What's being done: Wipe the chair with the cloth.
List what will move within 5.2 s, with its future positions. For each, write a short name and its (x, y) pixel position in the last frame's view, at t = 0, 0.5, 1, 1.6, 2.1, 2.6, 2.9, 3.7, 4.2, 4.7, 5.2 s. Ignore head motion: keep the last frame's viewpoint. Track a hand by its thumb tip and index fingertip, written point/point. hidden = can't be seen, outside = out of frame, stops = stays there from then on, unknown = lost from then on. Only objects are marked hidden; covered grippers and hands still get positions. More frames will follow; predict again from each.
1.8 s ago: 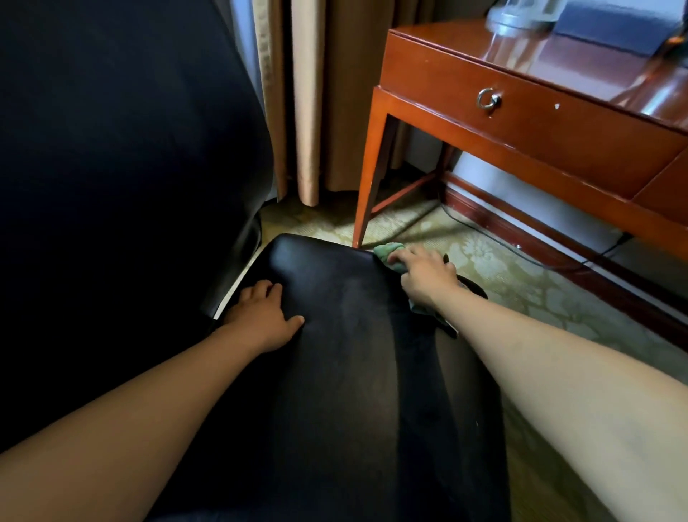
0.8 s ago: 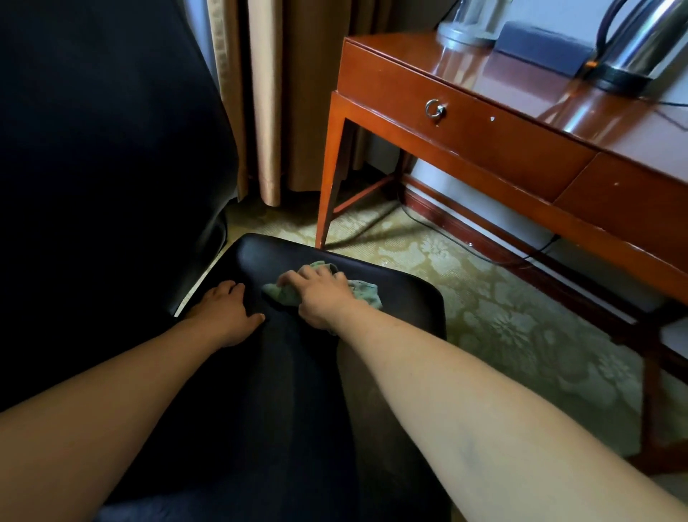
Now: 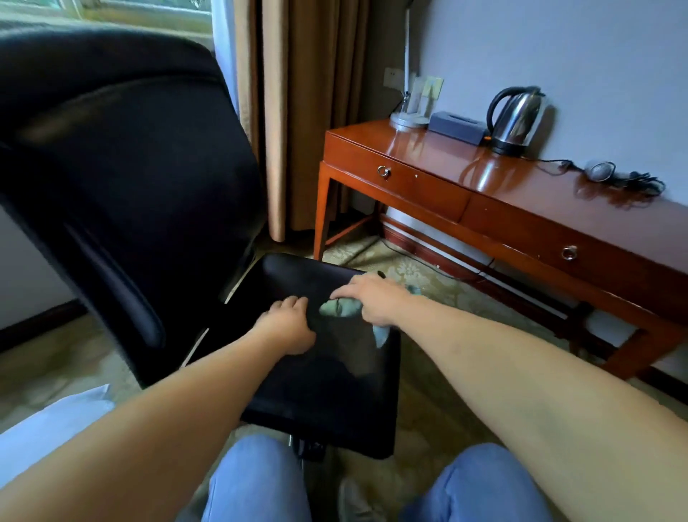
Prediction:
green cleaning cloth: (360, 309) (409, 313) (369, 303) (319, 285) (332, 328) (304, 301) (303, 364) (300, 374) (342, 356) (335, 371) (287, 411)
left hand: (315, 332)/(302, 293) (332, 351)/(319, 319) (314, 341)/(288, 327) (300, 340)/(286, 314) (283, 334)/(273, 311) (261, 341)/(245, 330) (253, 354)/(248, 340) (241, 366)/(251, 349) (245, 366)/(250, 350) (243, 364)/(245, 352) (251, 363)/(248, 352)
right hand: (369, 302)/(331, 292) (419, 307)/(389, 286) (371, 301)/(349, 286) (322, 283)/(299, 275) (336, 331)/(310, 332) (311, 298)/(288, 293) (307, 367)/(279, 372) (303, 377)/(273, 375) (350, 355)/(326, 355) (350, 375)/(324, 376) (302, 430)/(272, 437)

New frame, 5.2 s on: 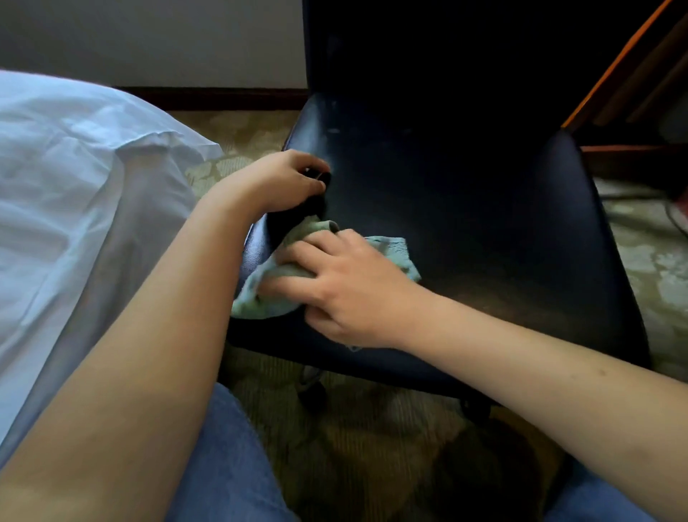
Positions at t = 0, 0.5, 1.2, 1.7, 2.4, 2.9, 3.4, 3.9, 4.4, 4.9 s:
green cleaning cloth: (312, 269) (451, 323) (296, 266) (461, 322) (513, 331) (527, 343) (469, 307) (590, 394) (431, 330) (529, 368)
black leather swivel chair: (435, 221) (436, 219) (429, 214) (420, 211) (437, 223) (453, 229) (460, 227) (457, 238) stops
left hand: (323, 184)/(332, 171) (327, 179)/(334, 163) (319, 181)/(334, 157) (314, 165)/(330, 148) (350, 226)/(349, 198) (363, 256)/(339, 229) (364, 257)/(337, 232) (370, 260)/(341, 235) (369, 259)/(340, 237) (385, 268)/(348, 247)
right hand: (310, 310)/(273, 285) (443, 356)/(409, 343) (284, 295)/(251, 279) (471, 365)/(422, 327) (535, 369)/(479, 340) (546, 384)/(490, 364) (476, 308)/(423, 297) (585, 464)/(560, 462) (412, 385)/(387, 383) (507, 426)/(482, 426)

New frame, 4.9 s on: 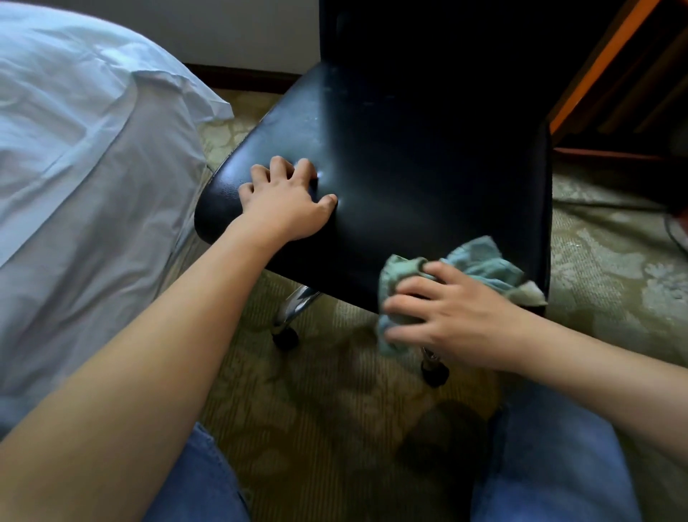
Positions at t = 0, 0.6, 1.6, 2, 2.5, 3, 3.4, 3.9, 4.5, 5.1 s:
green cleaning cloth: (441, 282) (479, 293) (349, 263) (300, 262) (510, 245) (576, 219) (547, 273) (539, 244) (548, 236) (528, 216)
black leather swivel chair: (403, 178) (410, 183) (390, 187) (393, 189) (394, 183) (414, 187) (419, 181) (429, 179) (429, 181) (427, 176)
left hand: (334, 192)/(310, 176) (302, 179)/(314, 177) (260, 164)/(276, 190) (262, 174)/(274, 190) (323, 202)/(312, 190) (363, 223)/(365, 198) (381, 215)/(377, 189) (439, 211)/(443, 198) (404, 207)/(407, 204) (432, 209)/(432, 193)
right hand: (414, 327)/(397, 330) (466, 340)/(438, 333) (315, 307)/(304, 311) (263, 296)/(258, 303) (512, 268)/(486, 230) (581, 203)/(577, 170) (554, 270)/(545, 229) (550, 237)/(570, 210) (561, 234)/(580, 202) (541, 220)/(542, 180)

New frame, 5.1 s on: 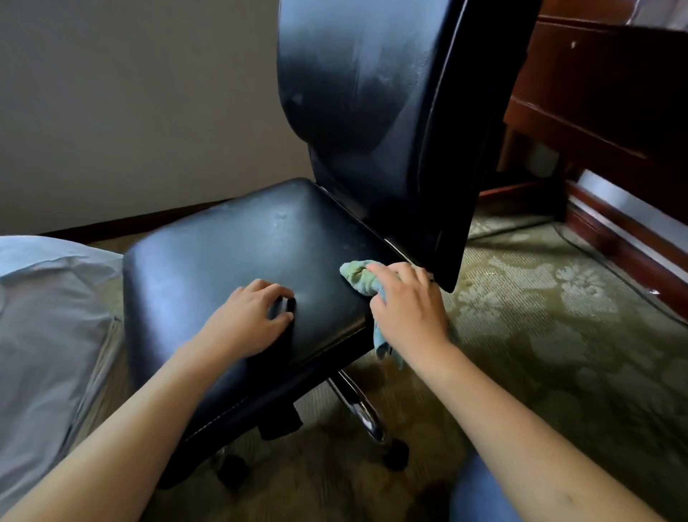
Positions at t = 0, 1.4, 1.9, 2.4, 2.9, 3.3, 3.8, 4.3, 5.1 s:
green cleaning cloth: (373, 293) (344, 234) (201, 256) (273, 216) (197, 256) (223, 206) (165, 268) (237, 341) (241, 346)
black leather swivel chair: (279, 285) (263, 274) (265, 278) (251, 270) (257, 275) (245, 269) (260, 275) (280, 283) (286, 278)
left hand: (290, 312)/(292, 296) (266, 313)/(262, 286) (176, 285)/(171, 273) (151, 286)/(149, 276) (132, 272)/(130, 259) (146, 273)/(150, 261) (92, 283)/(94, 255) (146, 287)/(149, 261) (208, 271)/(209, 244)
right hand: (382, 294)/(373, 260) (352, 228)/(347, 211) (185, 269)/(164, 252) (275, 210)/(263, 196) (154, 269)/(133, 262) (227, 204)/(216, 192) (153, 272)/(131, 262) (248, 365)/(209, 363) (223, 365)/(203, 346)

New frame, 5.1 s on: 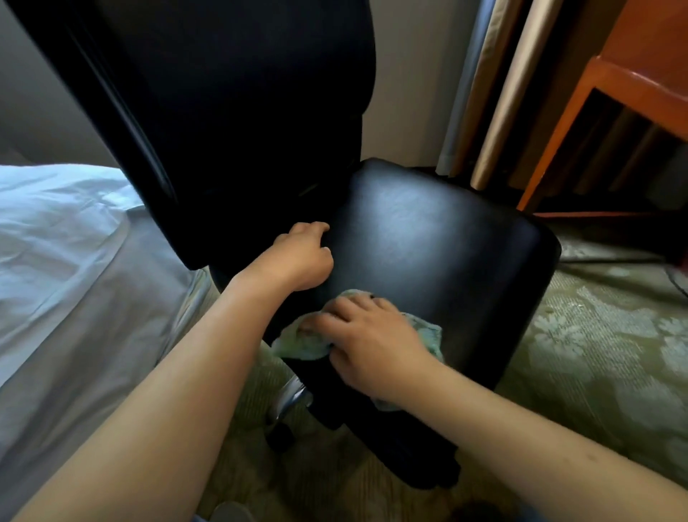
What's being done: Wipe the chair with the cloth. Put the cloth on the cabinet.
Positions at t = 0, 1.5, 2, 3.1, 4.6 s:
green cleaning cloth: (349, 334) (465, 269) outside hidden hidden
black leather swivel chair: (392, 269) (361, 247) outside outside hidden
left hand: (323, 246)/(323, 217) (410, 261)/(415, 240) outside unknown
right hand: (331, 350)/(310, 323) (469, 275)/(446, 246) outside/(636, 30) unknown

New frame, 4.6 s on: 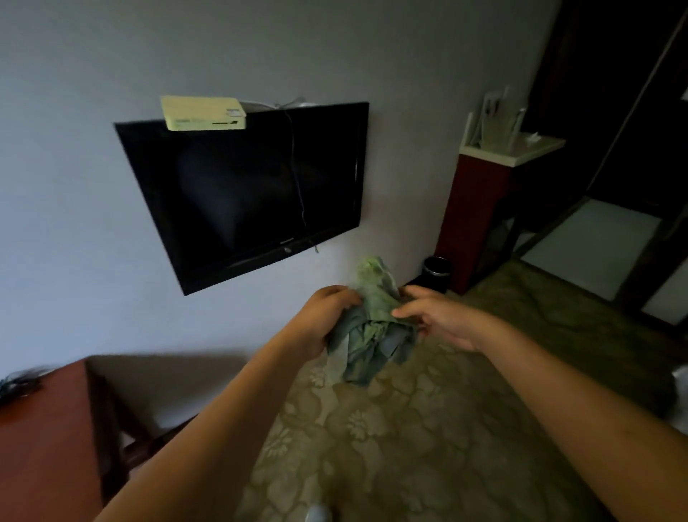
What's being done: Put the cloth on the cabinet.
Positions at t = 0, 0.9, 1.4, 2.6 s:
green cleaning cloth: (371, 328) (484, 238) (558, 188) (544, 151)
left hand: (359, 302)/(365, 306) (489, 214)/(484, 225) (538, 183)/(532, 178) (537, 144)/(538, 144)
right hand: (386, 315)/(383, 299) (496, 204)/(492, 202) (556, 173)/(556, 173) (554, 142)/(551, 141)

